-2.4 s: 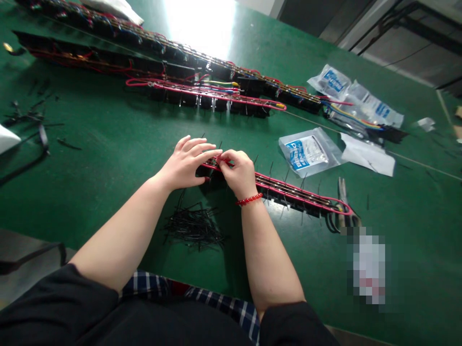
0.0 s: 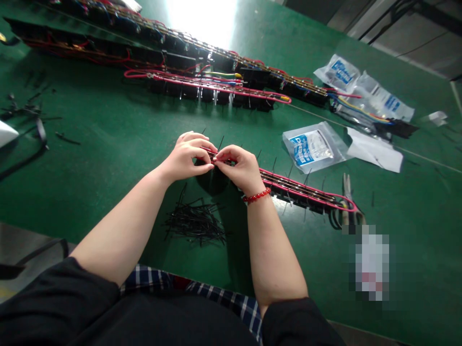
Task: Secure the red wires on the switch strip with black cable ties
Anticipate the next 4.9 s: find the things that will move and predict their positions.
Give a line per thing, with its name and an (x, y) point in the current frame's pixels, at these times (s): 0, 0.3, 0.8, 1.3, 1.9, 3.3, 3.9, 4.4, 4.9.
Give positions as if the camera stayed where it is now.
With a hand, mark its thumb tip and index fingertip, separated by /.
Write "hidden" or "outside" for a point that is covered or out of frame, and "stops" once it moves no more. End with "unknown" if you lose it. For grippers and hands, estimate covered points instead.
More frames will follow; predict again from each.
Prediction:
left hand: (212, 164)/(208, 167) (212, 164)/(209, 167) (213, 163)/(209, 166) (213, 161)/(209, 164) (215, 159)/(212, 156) (214, 159)/(211, 159) (213, 157)/(210, 159) (212, 154)/(209, 158) (211, 151)/(207, 152)

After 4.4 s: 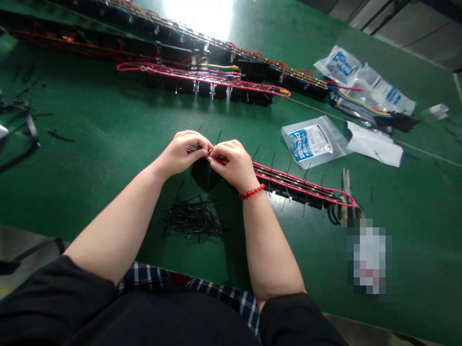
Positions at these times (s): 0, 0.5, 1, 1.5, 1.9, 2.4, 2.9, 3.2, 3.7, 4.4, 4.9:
left hand: (209, 150)/(206, 154) (207, 147)/(204, 147) (205, 157)/(209, 154) stops
right hand: (210, 157)/(211, 162) (211, 157)/(209, 161) (213, 159)/(210, 161) (215, 161)/(215, 165) (215, 162)/(218, 169) (213, 162)/(217, 170) (214, 163)/(218, 172) (214, 165)/(220, 173) (214, 164)/(219, 172) (221, 146)/(219, 159) (209, 165)/(209, 163)

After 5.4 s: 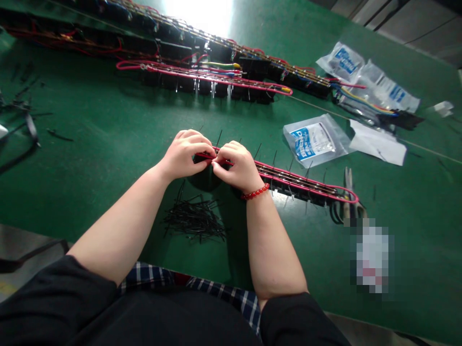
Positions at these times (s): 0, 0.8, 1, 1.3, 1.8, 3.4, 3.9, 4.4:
short black switch strip with red wires: (268, 176) (268, 177) (268, 177) (269, 176) (275, 175) (277, 203) stops
left hand: (207, 159)/(213, 157) (208, 159)/(209, 159) (208, 159)/(210, 159) (207, 161)/(213, 157) (203, 150)/(207, 148) unknown
right hand: (215, 163)/(218, 167) (214, 164)/(221, 171) (214, 164)/(222, 172) (214, 165)/(220, 172) (213, 164)/(218, 171) (269, 231)/(266, 223) (271, 228)/(267, 219) (266, 193)/(263, 199)

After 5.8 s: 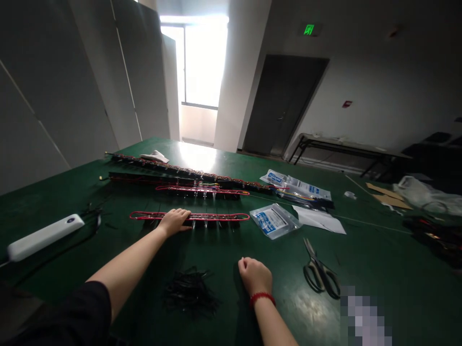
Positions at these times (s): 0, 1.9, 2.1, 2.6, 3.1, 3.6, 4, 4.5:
short black switch strip with red wires: (191, 219) (199, 197) stops
long wired strip with black end box: (165, 183) (163, 182) (162, 182) (168, 166) (157, 211) (157, 224) stops
left hand: (191, 226)/(191, 214) (201, 186)/(201, 184) (201, 183)/(201, 183) (187, 160)/(191, 160) (184, 228)/(190, 226) (181, 254)/(190, 242) (175, 249)/(181, 234) (156, 227)/(164, 230)

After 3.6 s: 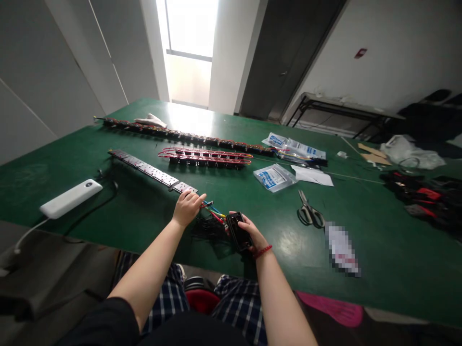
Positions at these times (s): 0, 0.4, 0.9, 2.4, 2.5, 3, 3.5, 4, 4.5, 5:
long wired strip with black end box: (175, 185) (177, 184) (176, 184) (187, 187) (189, 189) (195, 191) (202, 192) (199, 187) (197, 188) (195, 186)
left hand: (201, 207)/(208, 198) (195, 204)/(199, 192) (175, 187)/(182, 190) (194, 187)/(194, 189) (198, 186)/(196, 190) (210, 189)/(205, 192) (202, 198)/(207, 202) (190, 196)/(196, 194) (189, 197)/(194, 196) (208, 193)/(205, 184)
right hand: (237, 222)/(230, 213) (240, 219)/(233, 213) (240, 225)/(232, 213) (270, 219)/(260, 216) (271, 220)/(263, 214) (277, 222)/(272, 216) (279, 217)/(273, 210) (277, 209)/(269, 206) (273, 219)/(269, 218) (254, 216)/(257, 213)

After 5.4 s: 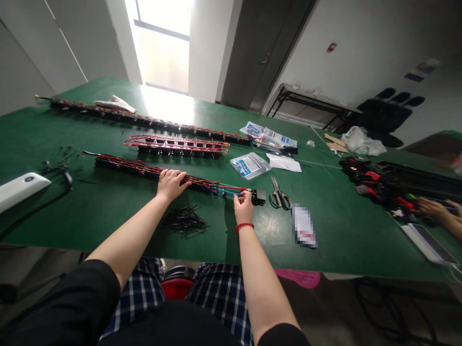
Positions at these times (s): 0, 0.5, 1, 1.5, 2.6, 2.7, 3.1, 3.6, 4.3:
long wired strip with black end box: (170, 177) (171, 180) (172, 187) (174, 187) (175, 187) (174, 187) (171, 185) (169, 185) (166, 184)
left hand: (191, 183)/(189, 177) (201, 195)/(207, 184) (225, 204)/(229, 193) (227, 207)/(232, 199) (234, 205)/(231, 208) (233, 206)/(232, 209) (227, 206)/(230, 206) stops
right hand: (235, 195)/(239, 194) (236, 195)/(235, 195) (238, 206)/(236, 207) (240, 204)/(235, 204) (245, 212)/(246, 208) (246, 212)/(246, 210) (248, 210)/(246, 211) (249, 206)/(247, 207) (246, 204)/(244, 206)

